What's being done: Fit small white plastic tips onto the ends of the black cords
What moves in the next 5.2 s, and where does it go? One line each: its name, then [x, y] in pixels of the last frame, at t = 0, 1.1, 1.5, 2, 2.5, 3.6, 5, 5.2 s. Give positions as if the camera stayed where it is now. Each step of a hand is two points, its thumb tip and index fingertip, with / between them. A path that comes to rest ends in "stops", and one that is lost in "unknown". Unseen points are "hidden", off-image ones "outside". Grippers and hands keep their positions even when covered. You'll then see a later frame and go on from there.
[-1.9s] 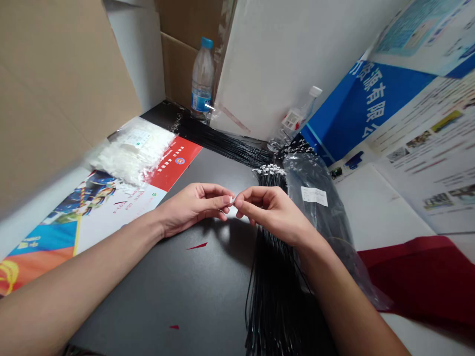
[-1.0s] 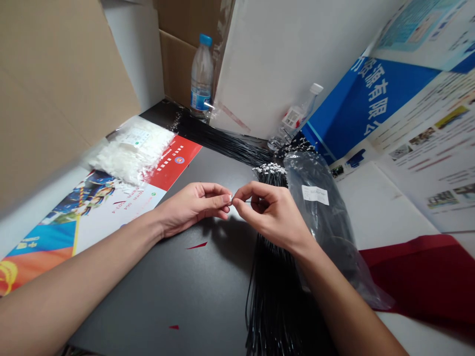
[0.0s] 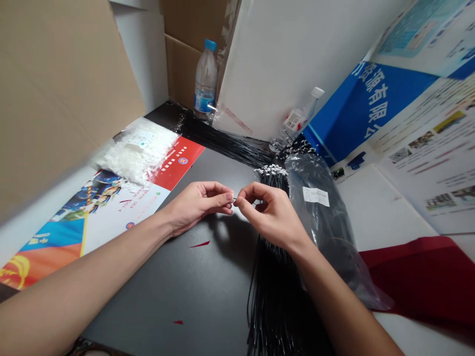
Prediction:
black cord: [236, 202] [236, 205] [246, 205] [279, 223] [275, 242] hidden hidden hidden
small white plastic tip: [233, 201] [233, 206] [230, 192] [283, 166] [282, 168] hidden hidden hidden
left hand: [239, 196]/[233, 197] [240, 199]/[235, 201] [236, 194]/[230, 186] [283, 165]/[286, 164] [273, 177]/[279, 179] [144, 187]/[144, 191] [143, 184]/[148, 188] [146, 192]/[151, 190]
right hand: [238, 201]/[237, 205] [237, 203]/[233, 208] [258, 215]/[254, 219] [300, 244]/[284, 222] [295, 228]/[288, 223] [201, 137]/[200, 132] unknown

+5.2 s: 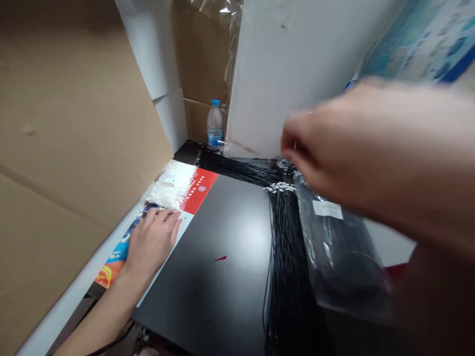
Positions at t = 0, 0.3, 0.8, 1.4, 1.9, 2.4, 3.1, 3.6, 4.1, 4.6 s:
black cord: [295, 146] [295, 225] [401, 315] [375, 311] [372, 311] [358, 313] [354, 323] [354, 322] [350, 319] [349, 319]
small white plastic tip: hidden hidden hidden [178, 215] [214, 224] [259, 247] stops
left hand: [178, 219]/[181, 217] [178, 222]/[181, 222] [182, 221]/[183, 222] [176, 221]/[180, 214] [215, 226]/[211, 228] [263, 247]/[256, 251] [263, 252]/[257, 256] [263, 251]/[255, 256] stops
right hand: [293, 173]/[316, 185] [299, 226]/[297, 230] [288, 240]/[279, 238] [282, 245]/[273, 243] [279, 246]/[271, 243] [267, 249]/[262, 250] [266, 255]/[260, 255] [268, 255]/[265, 258] [265, 255]/[263, 260] [263, 255]/[260, 259]

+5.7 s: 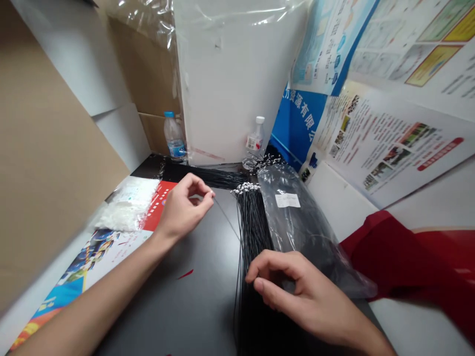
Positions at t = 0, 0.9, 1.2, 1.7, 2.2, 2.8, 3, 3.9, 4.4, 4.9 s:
black cord: [239, 240] [240, 245] [239, 244] [238, 269] stops
black cord: hidden hidden hidden hidden hidden hidden hidden [207, 173] [213, 155] [171, 148]
small white plastic tip: [213, 195] [241, 192] [243, 187] hidden hidden hidden hidden hidden hidden hidden
left hand: [216, 196]/[207, 195] [241, 194]/[241, 193] [243, 193]/[244, 190] [228, 206]/[234, 207] [126, 234]/[130, 245] [177, 217]/[182, 220] [175, 213]/[181, 211] [194, 197]/[194, 198] [196, 199]/[198, 202] [191, 201]/[192, 200]
right hand: [252, 276]/[247, 282] [254, 248]/[254, 255] [250, 251]/[251, 262] [244, 257]/[243, 261] [233, 242]/[231, 248] [166, 173]/[165, 173] [164, 168]/[165, 172] [175, 138]/[171, 141] [172, 136]/[167, 138] [188, 139]/[186, 146]

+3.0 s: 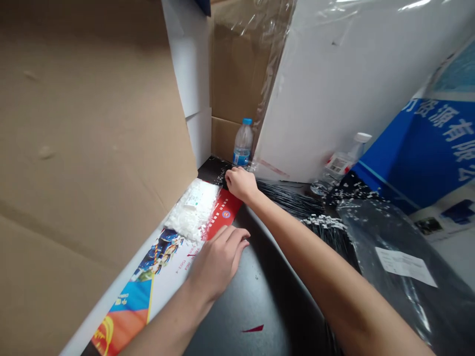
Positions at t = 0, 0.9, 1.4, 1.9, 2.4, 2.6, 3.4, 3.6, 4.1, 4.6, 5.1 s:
black cord: hidden [312, 211] [290, 176] [295, 177] [413, 311] [412, 312] [406, 322] [405, 322] [403, 325] [399, 320] [405, 320]
small white plastic tip: hidden hidden hidden [263, 235] [282, 250] [282, 250] [279, 249] [278, 249] [277, 248] [277, 246] [278, 251]
left hand: [245, 242]/[251, 240] [278, 234]/[272, 230] [274, 233]/[270, 233] [272, 236]/[266, 231] [288, 254]/[282, 245] [288, 254]/[282, 248] [276, 252]/[280, 250] [273, 253]/[278, 253] [284, 252]/[278, 243] [282, 252]/[276, 246] [282, 251]/[277, 247]
right hand: [228, 178]/[226, 182] [283, 159]/[273, 160] [248, 148]/[242, 149] [325, 170]/[318, 179] [289, 255]/[283, 253] [292, 252]/[287, 254] [282, 254]/[280, 259] [281, 255]/[280, 260] [282, 254]/[280, 259] [281, 253]/[279, 257] [284, 255]/[283, 260]

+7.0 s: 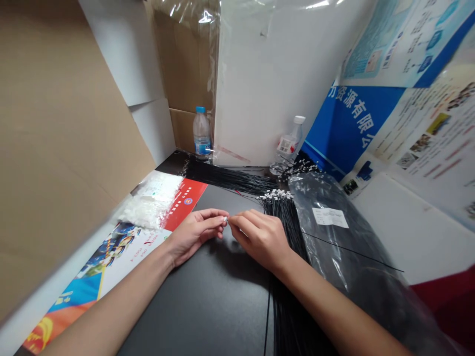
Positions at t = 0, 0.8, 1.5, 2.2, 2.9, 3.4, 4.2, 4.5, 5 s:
black cord: [318, 238] [307, 229] [316, 242] [322, 246] [269, 270] [267, 293] stops
small white plastic tip: [225, 220] [227, 221] [227, 217] [230, 221] [293, 195] hidden hidden hidden hidden
left hand: [230, 218]/[229, 216] [231, 219]/[229, 220] [230, 217]/[228, 214] [234, 220]/[232, 219] [287, 195]/[292, 197] [252, 235]/[255, 228] [237, 268]/[234, 240] [140, 238]/[148, 233] [129, 229]/[137, 222]
right hand: [232, 221]/[230, 225] [232, 225]/[232, 227] [232, 218]/[231, 223] [232, 222]/[230, 227] [301, 287]/[290, 289] [291, 261]/[283, 259] [199, 175]/[199, 176] [199, 174]/[198, 175] [200, 75]/[181, 75]

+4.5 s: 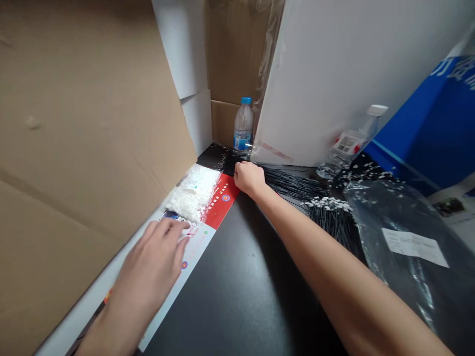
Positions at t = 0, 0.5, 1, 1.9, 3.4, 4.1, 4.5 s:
black cord: hidden [288, 74] [323, 126] [421, 299] [282, 225] [278, 231] [287, 227]
left hand: [187, 235]/[192, 229] [176, 223]/[181, 216] [177, 220]/[184, 221] [296, 242]/[289, 233] [277, 226]/[275, 221] stops
right hand: [237, 173]/[235, 174] [271, 64]/[243, 66] [385, 131]/[344, 126] [310, 247]/[300, 246] [277, 225]/[277, 234] [275, 225]/[276, 237] [278, 226]/[276, 230]

